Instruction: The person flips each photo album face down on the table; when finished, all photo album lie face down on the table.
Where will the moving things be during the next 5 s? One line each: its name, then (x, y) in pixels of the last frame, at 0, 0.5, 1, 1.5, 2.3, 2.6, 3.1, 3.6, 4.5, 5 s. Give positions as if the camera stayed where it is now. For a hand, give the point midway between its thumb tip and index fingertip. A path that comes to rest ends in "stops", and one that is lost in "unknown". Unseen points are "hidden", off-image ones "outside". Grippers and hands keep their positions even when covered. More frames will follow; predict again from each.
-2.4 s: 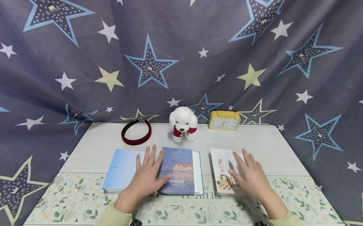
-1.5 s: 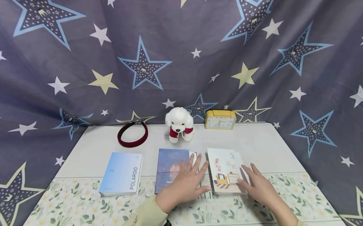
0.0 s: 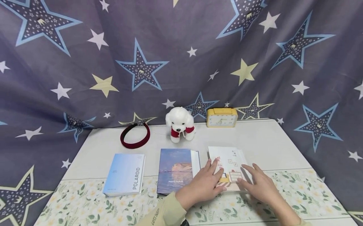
right hand: (235, 172) (238, 168) (238, 168) (243, 164) (249, 161) (250, 160) (251, 158) (247, 158) (243, 158) (235, 162)

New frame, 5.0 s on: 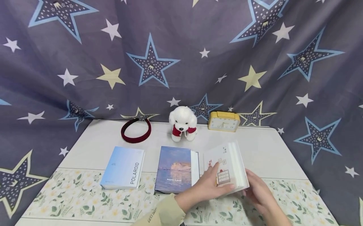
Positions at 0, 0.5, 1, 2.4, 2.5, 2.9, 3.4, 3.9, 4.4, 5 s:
left hand: (222, 172) (223, 164) (215, 165) (210, 177) (207, 175) (192, 175) (180, 175) (177, 175) (175, 171) (177, 168)
right hand: (237, 166) (223, 167) (234, 172) (225, 173) (222, 172) (205, 174) (189, 178) (189, 176) (194, 172) (197, 164)

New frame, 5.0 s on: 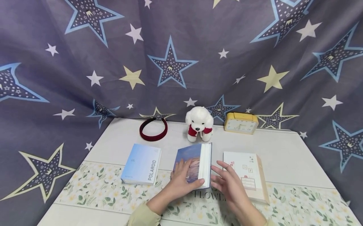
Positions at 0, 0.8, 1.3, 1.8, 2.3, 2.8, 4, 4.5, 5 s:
left hand: (193, 167) (195, 163) (185, 160) (180, 159) (182, 165) (183, 169) (173, 168) (147, 159) (140, 161)
right hand: (213, 164) (198, 170) (198, 173) (198, 171) (200, 172) (200, 172) (184, 174) (169, 176) (155, 173)

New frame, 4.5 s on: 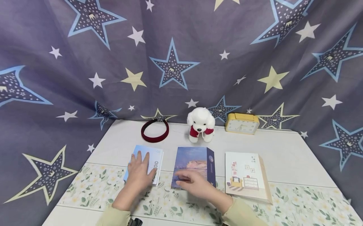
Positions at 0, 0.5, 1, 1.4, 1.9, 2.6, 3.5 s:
light blue Polaroid photo album: (145, 164) (145, 164) (145, 164) (146, 164) (148, 165) (158, 162) (155, 161)
left hand: (149, 160) (142, 162) (139, 161) (141, 161) (143, 161) (155, 157) (138, 157)
right hand: (172, 176) (158, 174) (154, 169) (155, 168) (161, 166) (160, 164) (158, 170)

